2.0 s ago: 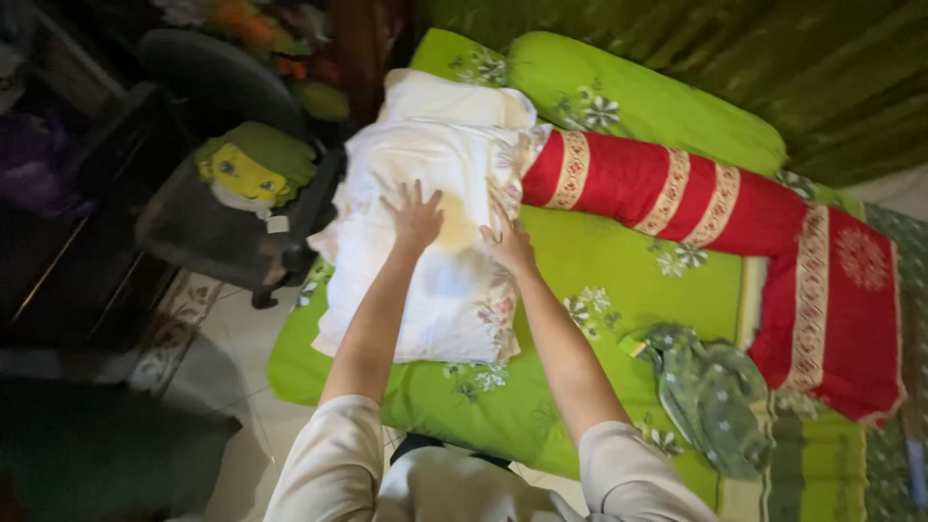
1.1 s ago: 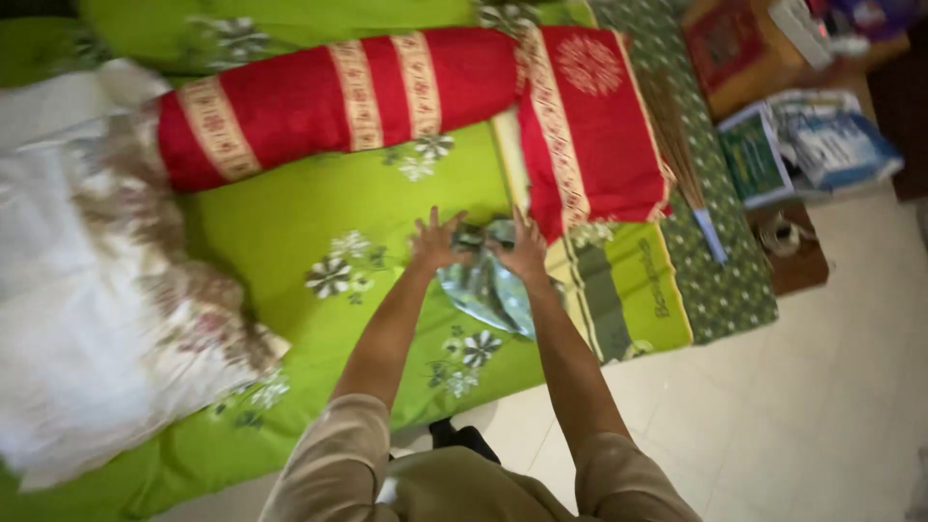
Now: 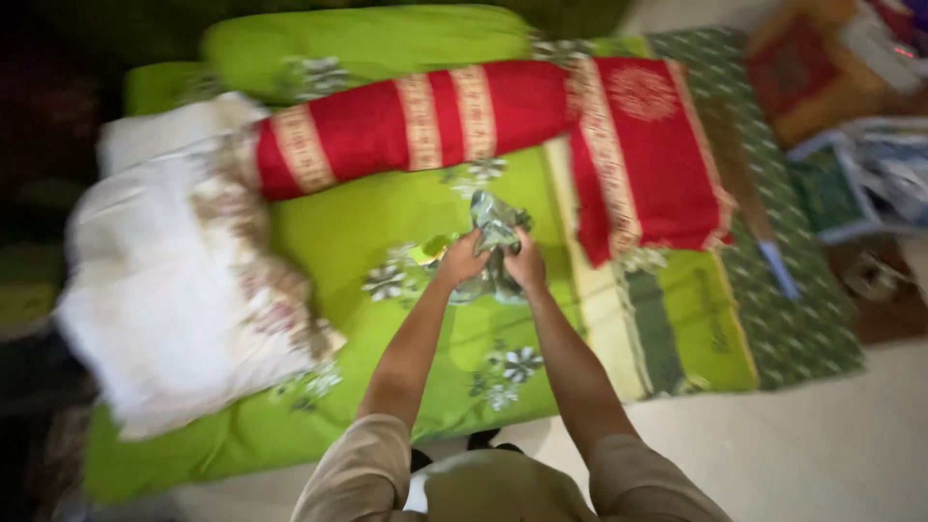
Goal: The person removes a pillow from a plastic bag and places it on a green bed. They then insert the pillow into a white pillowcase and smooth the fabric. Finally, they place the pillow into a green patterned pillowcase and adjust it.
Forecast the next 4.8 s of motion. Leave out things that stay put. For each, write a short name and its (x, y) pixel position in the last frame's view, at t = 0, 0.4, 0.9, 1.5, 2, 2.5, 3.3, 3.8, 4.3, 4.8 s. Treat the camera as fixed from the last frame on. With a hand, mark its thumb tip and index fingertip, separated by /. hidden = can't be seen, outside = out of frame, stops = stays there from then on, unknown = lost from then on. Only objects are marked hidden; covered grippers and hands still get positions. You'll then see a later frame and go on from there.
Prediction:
green patterned pillowcase: (490, 249) (417, 199) (383, 157) (375, 179) (358, 195) outside stops
white floral pillow: (181, 290) (181, 290) (181, 290) (181, 290) (181, 290) (181, 290) (181, 290) (181, 290) (181, 290) (338, 218)
left hand: (490, 252)/(484, 232) (418, 211)/(415, 185) (390, 180)/(400, 165) (389, 230)/(387, 206) (382, 247)/(384, 205) (379, 214)/(354, 182) (349, 250)/(310, 232) (377, 235)/(309, 209) (411, 235)/(334, 210) (349, 234)/(266, 224)
right hand: (504, 241)/(513, 224) (441, 192)/(441, 171) (418, 156)/(411, 130) (412, 204)/(403, 186) (412, 215)/(400, 180) (393, 225)/(374, 184) (370, 225)/(340, 187) (345, 207)/(310, 150) (373, 205)/(318, 166) (282, 151)/(249, 144)

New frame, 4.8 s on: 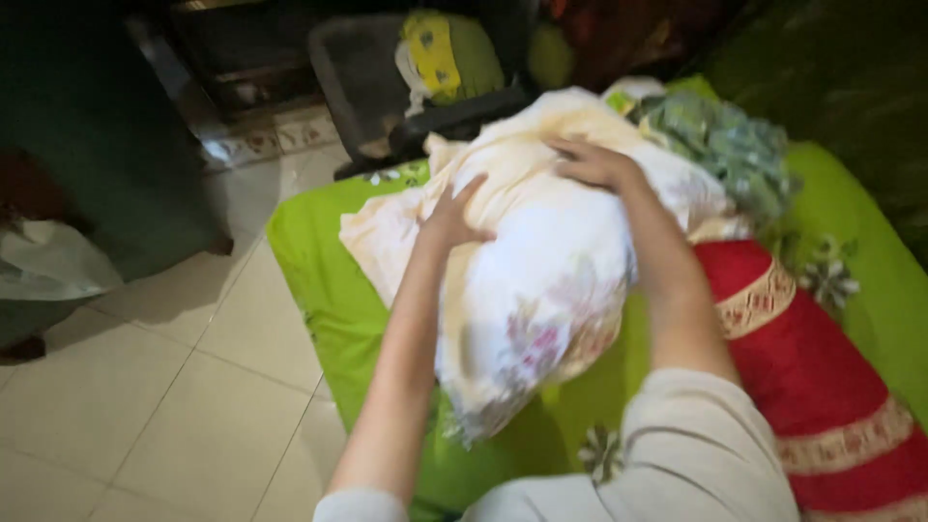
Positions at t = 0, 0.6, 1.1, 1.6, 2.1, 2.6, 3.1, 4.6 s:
white floral pillow: (522, 246) (414, 184) (375, 195) (327, 186) (251, 229) (225, 275) (191, 336) (257, 224)
left hand: (498, 244)/(482, 174) (487, 95)/(476, 73) (469, 142)/(468, 111) (359, 88)/(352, 83) (291, 83)/(240, 73) (218, 115)/(157, 106) (154, 194)/(97, 192) (209, 98)/(179, 126)
right hand: (550, 167)/(545, 140) (526, 124)/(535, 124) (485, 151)/(506, 133) (402, 90)/(419, 104) (309, 89)/(328, 104) (252, 115)/(261, 115) (191, 170)/(202, 167) (246, 92)/(256, 92)

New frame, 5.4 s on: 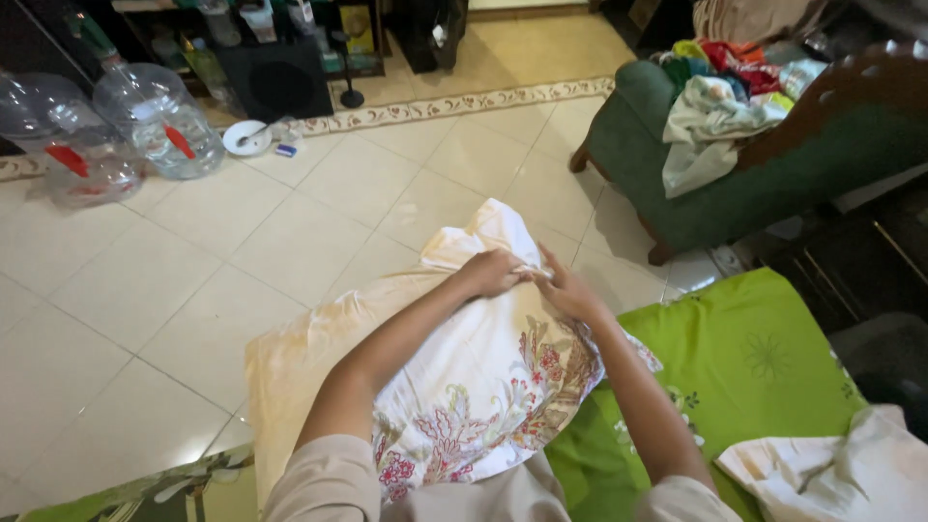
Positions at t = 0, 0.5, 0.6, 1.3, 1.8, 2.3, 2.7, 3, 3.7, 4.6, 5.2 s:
white floral pillow: (442, 370) (444, 371) (450, 370) (456, 376) (464, 352) (447, 381) (434, 388) (415, 391) (405, 397) (404, 400) (428, 399)
left hand: (535, 273)/(529, 271) (516, 289)/(516, 266) (521, 290)/(519, 268) (512, 290)/(525, 292) (541, 275)/(547, 277) (512, 285)/(512, 284) (407, 279)/(404, 268) (369, 295)/(368, 296) (354, 292)/(356, 292) (363, 310)/(359, 293) (430, 292)/(427, 278)
right hand: (532, 277)/(535, 242) (520, 296)/(535, 262) (521, 296)/(536, 262) (525, 304)/(521, 301) (555, 285)/(551, 268) (509, 303)/(507, 286) (444, 267)/(441, 236) (399, 299)/(395, 280) (388, 308)/(381, 288) (384, 305)/(379, 286) (439, 297)/(435, 282)

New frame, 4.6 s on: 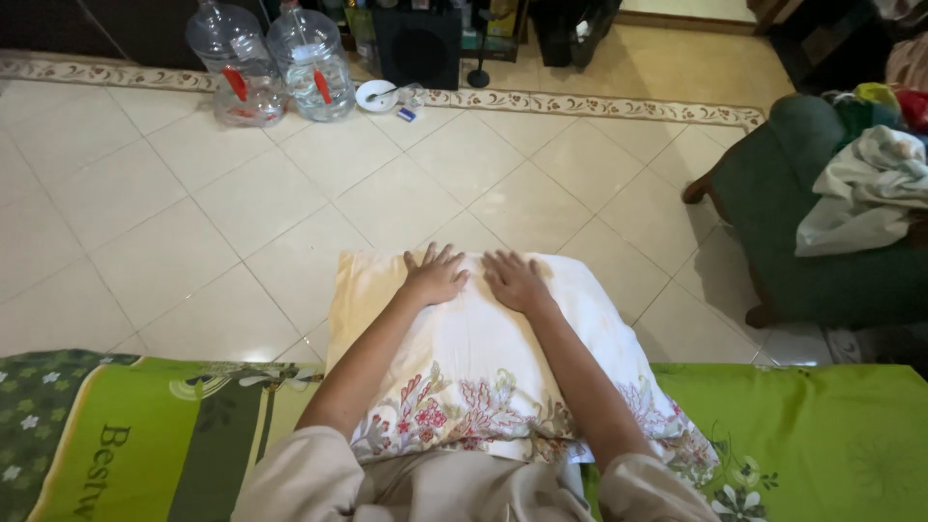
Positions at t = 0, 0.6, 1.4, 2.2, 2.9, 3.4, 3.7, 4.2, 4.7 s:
white floral pillow: (486, 365) (522, 369) (527, 364) (646, 362) stops
left hand: (468, 271)/(465, 255) (533, 273)/(531, 259) (523, 285)/(524, 280) outside outside outside (826, 481)/(865, 488) (765, 406)/(801, 403) (718, 363)/(737, 349)
right hand: (487, 272)/(484, 254) (540, 281)/(538, 266) (537, 289)/(532, 281) outside outside outside outside/(907, 518) (796, 440)/(826, 421) (735, 388)/(761, 364)

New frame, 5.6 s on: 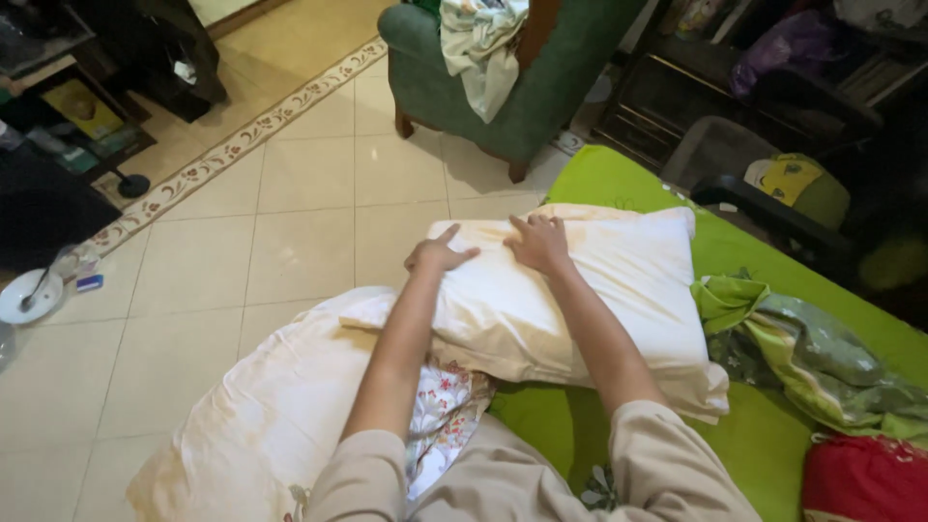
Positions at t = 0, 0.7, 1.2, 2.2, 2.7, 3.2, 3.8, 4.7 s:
plain cream pillow: (566, 297) (475, 307) (312, 385) (306, 403) (302, 412) (304, 397) (249, 409) (217, 427)
left hand: (483, 248)/(456, 227) (382, 238)/(389, 220) (168, 339)/(179, 315) (143, 393)/(142, 376) (167, 398)/(150, 364) (132, 399)/(128, 382) (105, 430)/(96, 432) (120, 385)/(121, 402)
right hand: (504, 239)/(508, 218) (447, 213)/(444, 210) (270, 274)/(253, 271) (221, 328)/(231, 320) (211, 351)/(223, 326) (179, 324)/(171, 318) (158, 407)/(126, 403) (167, 318)/(207, 311)

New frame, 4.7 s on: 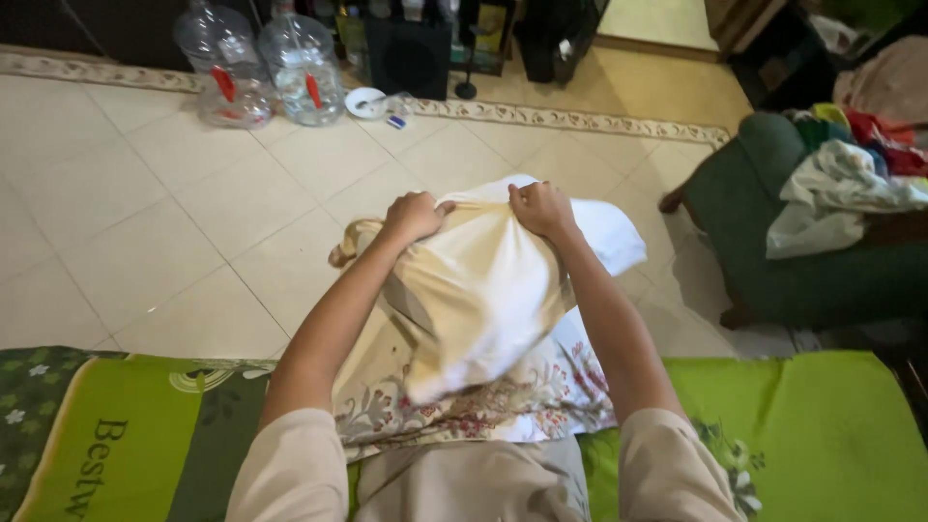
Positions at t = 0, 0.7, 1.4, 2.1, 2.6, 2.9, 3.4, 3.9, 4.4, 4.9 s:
plain cream pillow: (493, 276) (479, 280) (522, 253) (523, 258) (507, 251) (516, 248) (511, 245) (511, 241) (490, 252) (490, 259)
left hand: (457, 201)/(435, 210) (446, 201)/(440, 218) (455, 196)/(455, 211) (469, 222)/(444, 212) (433, 200)/(432, 189) (442, 197)/(436, 179) (493, 218)/(485, 227) (495, 207)/(482, 209) (465, 217)/(463, 214) (479, 242)/(498, 216)
right hand: (505, 189)/(518, 207) (469, 224)/(465, 206) (452, 270)/(465, 237) (458, 256)/(476, 259) (466, 251)/(485, 264) (471, 254)/(486, 266) (511, 245)/(519, 231) (507, 229)/(511, 232) (477, 246)/(492, 256) (475, 261)/(488, 260)

